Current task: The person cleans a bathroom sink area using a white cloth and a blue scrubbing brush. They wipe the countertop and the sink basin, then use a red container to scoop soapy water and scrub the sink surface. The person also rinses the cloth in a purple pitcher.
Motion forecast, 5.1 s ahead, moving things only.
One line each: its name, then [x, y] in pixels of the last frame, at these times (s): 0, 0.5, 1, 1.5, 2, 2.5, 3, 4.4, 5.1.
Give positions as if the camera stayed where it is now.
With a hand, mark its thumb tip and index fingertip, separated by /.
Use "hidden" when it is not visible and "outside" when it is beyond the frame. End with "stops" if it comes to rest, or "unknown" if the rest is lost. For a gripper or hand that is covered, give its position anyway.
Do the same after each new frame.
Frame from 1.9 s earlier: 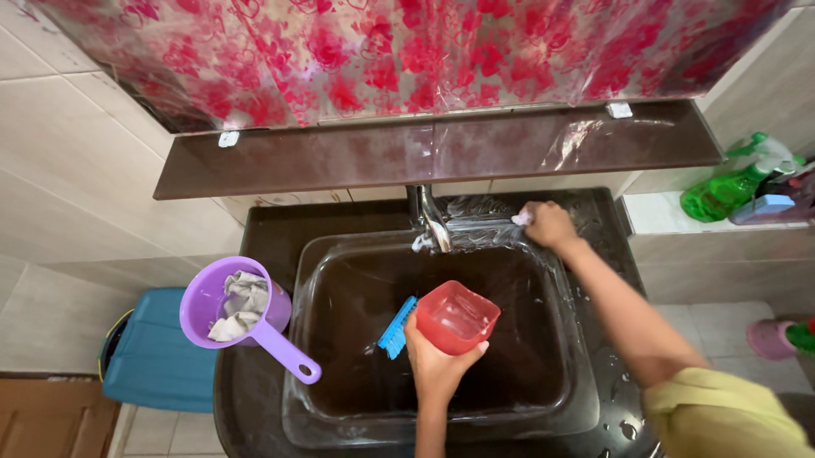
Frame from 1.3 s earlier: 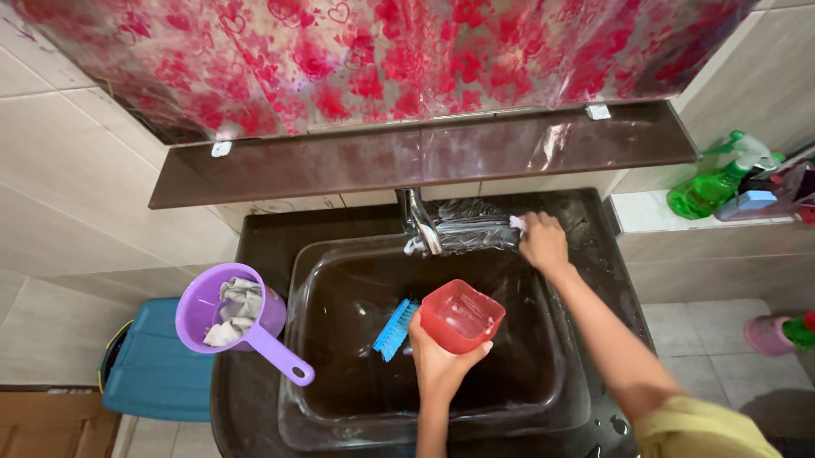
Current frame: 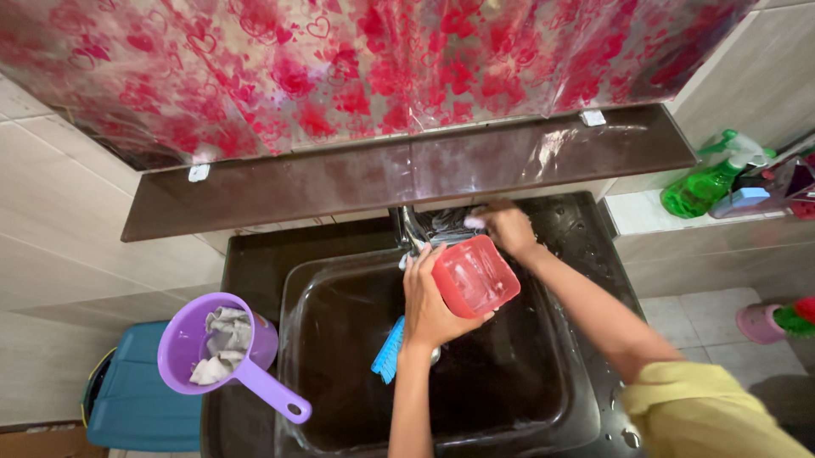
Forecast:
red square plastic container: [475, 277] [475, 278] [475, 271] [474, 263] [477, 265] [478, 263] stops
small pinkish-white cloth: [475, 221] [483, 211] [494, 217] [513, 208] [526, 215] [525, 228] [556, 208] [558, 239] [537, 239]
left hand: [490, 310]/[439, 246] [486, 315]/[451, 253] [492, 302]/[439, 249] [494, 291]/[437, 249] [496, 293]/[439, 250] [499, 289]/[446, 250] [501, 288]/[446, 249] [499, 284]/[448, 249] [502, 282]/[449, 250]
right hand: [493, 226]/[471, 218] [496, 215]/[481, 210] [510, 218]/[498, 210] [527, 215]/[514, 199] [538, 218]/[518, 210] [539, 233]/[539, 231] [570, 222]/[560, 204] [577, 266]/[556, 241] [552, 266]/[530, 244]

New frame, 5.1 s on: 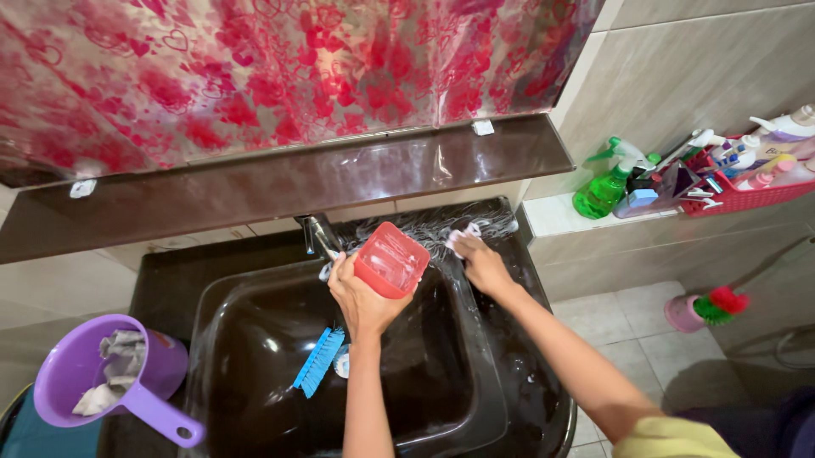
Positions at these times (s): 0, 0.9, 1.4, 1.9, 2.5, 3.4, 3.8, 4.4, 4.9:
small pinkish-white cloth: [460, 238] [454, 243] [451, 240] [484, 290] [455, 302] [475, 297] [489, 266] [493, 247] [469, 245]
right hand: [475, 263]/[453, 243] [460, 246]/[455, 229] [457, 245]/[451, 232] [483, 293]/[473, 276] [473, 304]/[454, 299] [479, 305]/[477, 290] [494, 276]/[495, 270] [497, 255]/[499, 253] [480, 254]/[479, 250]

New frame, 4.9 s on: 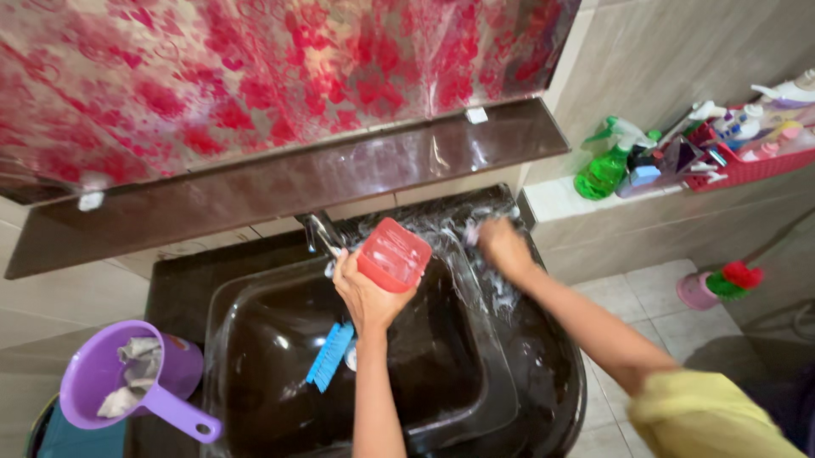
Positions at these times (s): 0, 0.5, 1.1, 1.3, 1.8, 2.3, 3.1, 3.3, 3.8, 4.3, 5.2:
red square plastic container: [393, 256] [391, 254] [392, 256] [391, 256] [378, 252] [375, 253] [385, 247] [381, 247] [385, 251] [388, 261] [448, 304]
small pinkish-white cloth: [472, 233] [506, 237] [513, 221] [530, 248] [521, 247] [511, 216] [511, 200] [533, 265] [528, 260] [516, 302] [554, 314]
left hand: [418, 275]/[358, 248] [414, 275]/[355, 247] [414, 276]/[357, 249] [412, 276]/[357, 250] [408, 273]/[343, 248] [406, 272]/[340, 252] [415, 267]/[350, 248] [411, 265]/[346, 248] [413, 271]/[349, 251] [416, 285]/[351, 255] [473, 338]/[413, 294]
right hand: [484, 241]/[482, 237] [513, 245]/[514, 233] [517, 232]/[520, 215] [534, 259]/[533, 252] [522, 250]/[513, 252] [512, 218]/[504, 212] [507, 202]/[505, 219] [530, 264]/[527, 276] [504, 284]/[527, 252] [511, 327]/[512, 294] [553, 310]/[554, 323]

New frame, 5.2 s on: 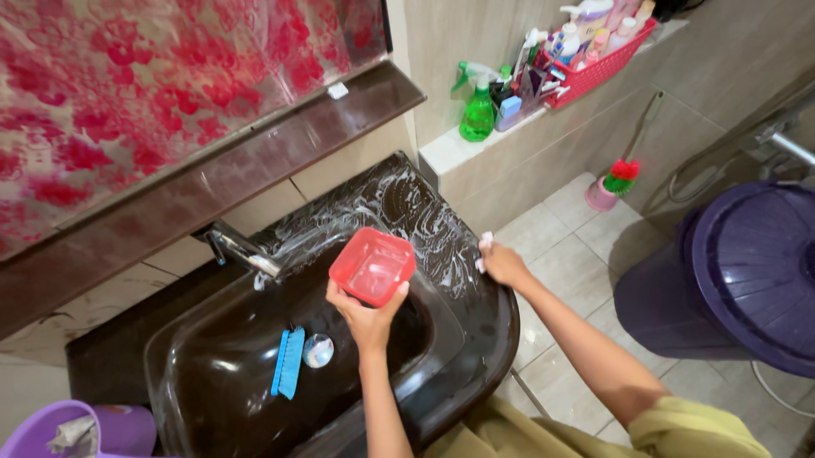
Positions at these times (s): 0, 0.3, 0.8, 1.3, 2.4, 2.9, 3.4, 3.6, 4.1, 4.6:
red square plastic container: [373, 266] [398, 269] [407, 280] [390, 292] [375, 294] [369, 305] [356, 315] [365, 315] [386, 314] [398, 302]
small pinkish-white cloth: [485, 247] [480, 231] [459, 277] [457, 283] [424, 315] [415, 276] [425, 286] [454, 344] [446, 329] [456, 319]
left hand: [404, 286]/[339, 269] [428, 292]/[367, 269] [436, 304]/[376, 278] [418, 315]/[357, 290] [404, 316]/[345, 295] [401, 327]/[339, 309] [389, 335]/[324, 319] [397, 337]/[335, 316] [414, 338]/[354, 314] [427, 326]/[370, 301]
right hand: [483, 243]/[489, 254] [476, 227]/[482, 236] [463, 305]/[454, 273] [469, 296]/[461, 268] [425, 321]/[421, 317] [411, 273]/[416, 268] [430, 284]/[433, 280] [452, 346]/[461, 340] [448, 325]/[457, 323] [456, 315]/[458, 311]

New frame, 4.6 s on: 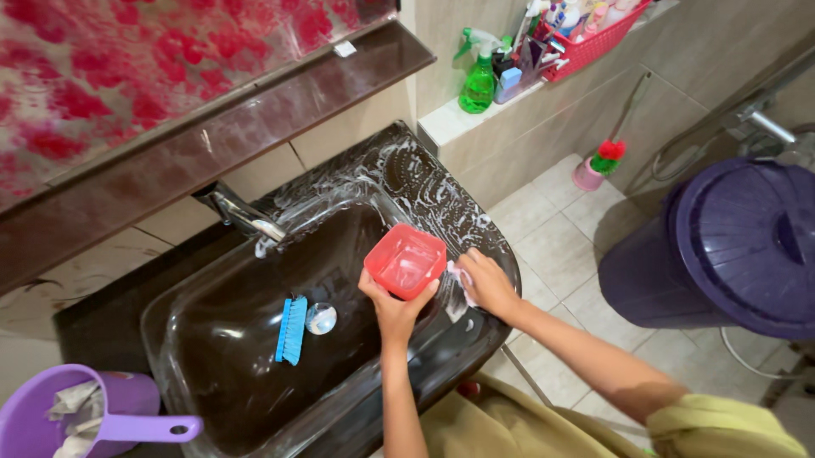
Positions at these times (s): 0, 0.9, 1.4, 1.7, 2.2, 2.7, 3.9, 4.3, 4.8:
red square plastic container: [405, 261] [418, 253] [414, 246] [434, 241] [452, 225] [457, 217] [436, 200] [424, 207] [416, 219]
small pinkish-white cloth: [460, 279] [478, 276] [498, 245] [502, 239] [494, 262] [481, 243] [424, 187] [400, 139] [403, 125]
left hand: [434, 283]/[377, 260] [445, 278]/[387, 249] [442, 271]/[384, 242] [458, 268]/[400, 234] [477, 255]/[421, 217] [485, 244]/[424, 212] [468, 222]/[403, 198] [457, 227]/[392, 208] [450, 241]/[383, 220]
right hand: [460, 275]/[462, 271] [479, 271]/[485, 267] [493, 238]/[501, 240] [502, 230]/[489, 222] [496, 248]/[485, 261] [482, 228]/[472, 235] [426, 171]/[424, 160] [400, 123]/[395, 132] [396, 125]/[401, 115]

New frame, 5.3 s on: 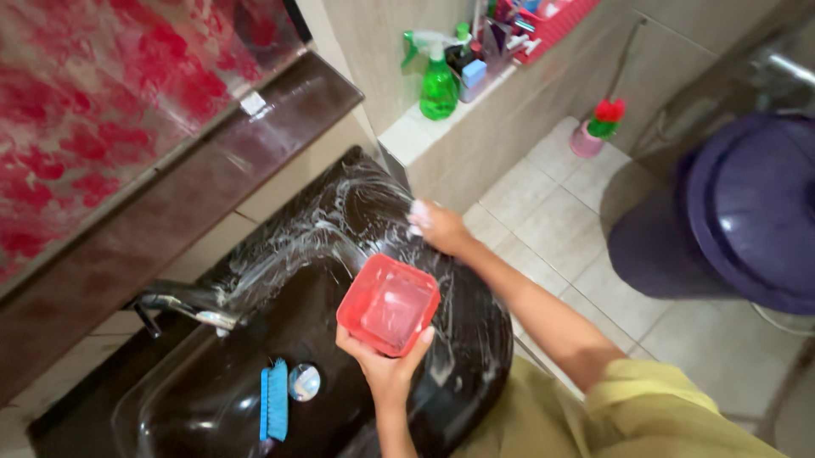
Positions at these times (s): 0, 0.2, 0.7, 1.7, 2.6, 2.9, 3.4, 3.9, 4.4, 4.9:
red square plastic container: [388, 304] [393, 316] [411, 390] [432, 441] [421, 437] [409, 450] [402, 456] [410, 443] outside [398, 434]
small pinkish-white cloth: [419, 216] [478, 262] [499, 315] [488, 343] [472, 331] [464, 347] [485, 365] [480, 371] [459, 289] [407, 390]
left hand: [428, 333]/[352, 309] [431, 350]/[356, 318] [451, 430]/[375, 385] outside/[393, 436] outside/[378, 438] outside/[362, 457] outside outside/[366, 450] outside [442, 441]/[349, 426]
right hand: [414, 220]/[416, 205] [475, 257]/[468, 259] [505, 311]/[499, 305] [491, 342]/[490, 334] [462, 370]/[456, 334] [457, 377]/[458, 330] [479, 382]/[467, 345] [486, 383]/[465, 368] [467, 296]/[466, 288] [419, 408]/[402, 394]

